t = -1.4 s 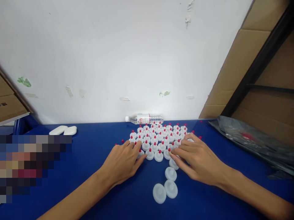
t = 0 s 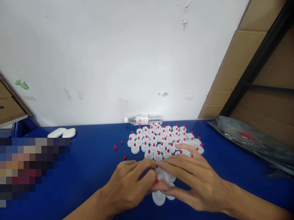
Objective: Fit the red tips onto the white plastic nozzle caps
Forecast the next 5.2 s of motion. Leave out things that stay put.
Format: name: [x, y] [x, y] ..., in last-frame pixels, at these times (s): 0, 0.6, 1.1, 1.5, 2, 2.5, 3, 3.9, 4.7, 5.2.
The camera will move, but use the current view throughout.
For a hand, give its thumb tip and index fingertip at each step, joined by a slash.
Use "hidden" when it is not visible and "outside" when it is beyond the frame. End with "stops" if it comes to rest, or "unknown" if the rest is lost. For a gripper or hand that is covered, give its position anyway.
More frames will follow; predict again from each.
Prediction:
white plastic nozzle cap: [163, 177] [165, 169] [170, 165] [159, 173] [158, 177] stops
white plastic nozzle cap: [158, 157] [158, 157] [158, 157] [158, 157] [158, 158] [165, 158] [165, 179] [171, 162] [158, 160] [160, 161]
small red tip: [158, 153] [158, 153] [158, 153] [158, 153] [159, 153] [163, 153] [158, 176] hidden hidden hidden
left hand: [166, 185]/[154, 182] [148, 173]/[142, 187] [130, 139]/[127, 142] [124, 135]/[128, 133] [126, 146]/[124, 150] [129, 139]/[124, 149] [160, 179]/[155, 179] [138, 157]/[133, 176] [129, 154]/[126, 156] [145, 162]/[150, 155]
right hand: [166, 189]/[160, 167] [165, 171]/[161, 158] [172, 172]/[168, 174] [165, 175]/[161, 172] [164, 171]/[157, 159] [164, 172]/[160, 159] [169, 190]/[168, 189] [175, 166]/[171, 171] [165, 171]/[154, 159] [167, 168]/[158, 162]

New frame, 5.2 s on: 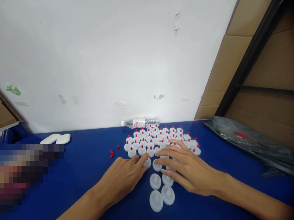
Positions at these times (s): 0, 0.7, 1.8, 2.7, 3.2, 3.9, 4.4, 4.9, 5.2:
white plastic nozzle cap: [147, 163] [163, 178] [172, 167] hidden hidden hidden [180, 182] stops
white plastic nozzle cap: [132, 153] [132, 153] [132, 153] [132, 153] [132, 153] [133, 152] [140, 157] [167, 181] [171, 191]
small red tip: [131, 148] [131, 148] [131, 148] [131, 148] [131, 148] [132, 147] [135, 155] [157, 181] [160, 192]
left hand: [143, 166]/[147, 159] [150, 177]/[151, 183] [138, 164]/[138, 169] [126, 156]/[122, 164] [127, 156]/[123, 163] [129, 148]/[131, 144] [134, 158]/[136, 159] [155, 183]/[158, 184] [159, 193]/[160, 195]
right hand: [164, 171]/[155, 165] [167, 189]/[159, 193] [172, 166]/[166, 164] [175, 175]/[165, 175] [172, 179]/[164, 178] [176, 193]/[166, 187] [176, 174]/[171, 164] [166, 200]/[161, 174] [168, 203]/[162, 187]

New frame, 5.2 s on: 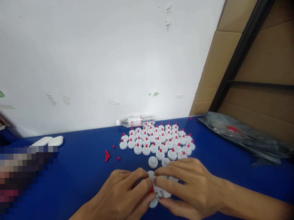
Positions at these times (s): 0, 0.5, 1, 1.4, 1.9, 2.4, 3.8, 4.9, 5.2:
white plastic nozzle cap: [162, 188] [160, 186] [164, 160] [161, 158] [160, 158] [160, 160] [154, 164] stops
white plastic nozzle cap: [123, 145] [123, 145] [123, 145] [123, 145] [123, 145] hidden [123, 145] [159, 180] [158, 173]
left hand: [151, 190]/[153, 192] [149, 187]/[145, 202] [131, 159]/[127, 180] [134, 161]/[132, 167] [132, 160]/[131, 164] [125, 148]/[125, 151] [123, 147]/[124, 139] [145, 179]/[147, 187] [139, 167]/[137, 194]
right hand: [160, 200]/[155, 184] [160, 201]/[155, 181] [165, 166]/[158, 160] [162, 164]/[157, 162] [160, 162]/[157, 160] [160, 162]/[156, 161] [158, 165]/[155, 165] [158, 191]/[152, 171] [161, 177]/[155, 164]

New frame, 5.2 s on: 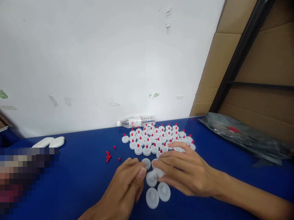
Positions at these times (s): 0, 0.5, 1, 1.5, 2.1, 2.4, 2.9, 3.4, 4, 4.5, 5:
white plastic nozzle cap: [159, 173] [176, 155] hidden hidden [179, 168] [179, 168] [179, 168] [179, 168] [179, 168] [179, 168] hidden
white plastic nozzle cap: [138, 150] [138, 150] [138, 150] [138, 150] [138, 150] [138, 150] [138, 151] [142, 155] [163, 180] [167, 153] [167, 162]
left hand: [140, 167]/[138, 194] [133, 158]/[135, 162] [123, 157]/[126, 160] [124, 154]/[127, 156] [130, 153]/[134, 145] [131, 154]/[138, 145] [131, 154]/[140, 144] [136, 156]/[138, 156] [145, 181]/[153, 181] [128, 155]/[128, 161] [130, 161]/[134, 164]
right hand: [161, 177]/[156, 164] [170, 151]/[162, 149] [165, 153]/[162, 149] [167, 158]/[178, 164] [171, 160]/[161, 155] [170, 159]/[159, 153] [165, 162]/[158, 155] [167, 159]/[161, 153] [159, 194]/[154, 171] [165, 153]/[162, 147] [162, 171]/[156, 156]

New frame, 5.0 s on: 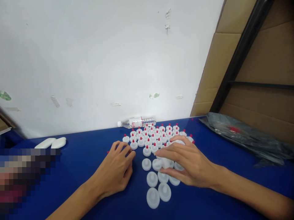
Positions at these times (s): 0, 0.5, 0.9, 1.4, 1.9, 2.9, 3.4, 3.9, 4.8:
white plastic nozzle cap: [167, 162] [164, 188] [136, 177] [138, 178] stops
white plastic nozzle cap: [126, 139] [126, 139] [126, 139] [126, 139] [125, 147] [161, 182] [162, 181] [162, 172] [163, 155]
left hand: [131, 161]/[134, 164] [152, 187]/[153, 189] [135, 170]/[133, 179] [124, 149]/[131, 134] [123, 144]/[128, 140] [146, 180]/[150, 183] [144, 183]/[149, 202] [148, 172]/[140, 198] [128, 160]/[127, 166]
right hand: [162, 171]/[157, 156] [163, 203]/[154, 177] [168, 174]/[158, 163] [168, 175]/[159, 169] [168, 173]/[157, 170] [157, 189]/[154, 174] [171, 192]/[155, 181] [170, 179]/[155, 174] [164, 162]/[159, 159]

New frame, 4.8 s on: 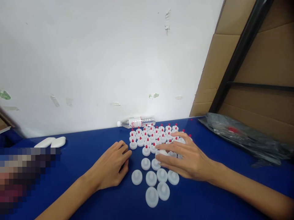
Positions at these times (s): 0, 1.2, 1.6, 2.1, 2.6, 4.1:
white plastic nozzle cap: [162, 155] [162, 195] [130, 158] [133, 161] stops
white plastic nozzle cap: [133, 145] [133, 145] [133, 145] [133, 145] [134, 145] [158, 193]
left hand: [127, 160]/[126, 166] [150, 188]/[152, 195] [128, 157]/[126, 162] [125, 154]/[135, 139] [116, 154]/[134, 141] [146, 183]/[144, 198]
right hand: [163, 162]/[158, 158] [162, 207]/[153, 181] [164, 177]/[154, 165] [165, 176]/[153, 170] [165, 175]/[153, 171] [156, 201]/[154, 182]

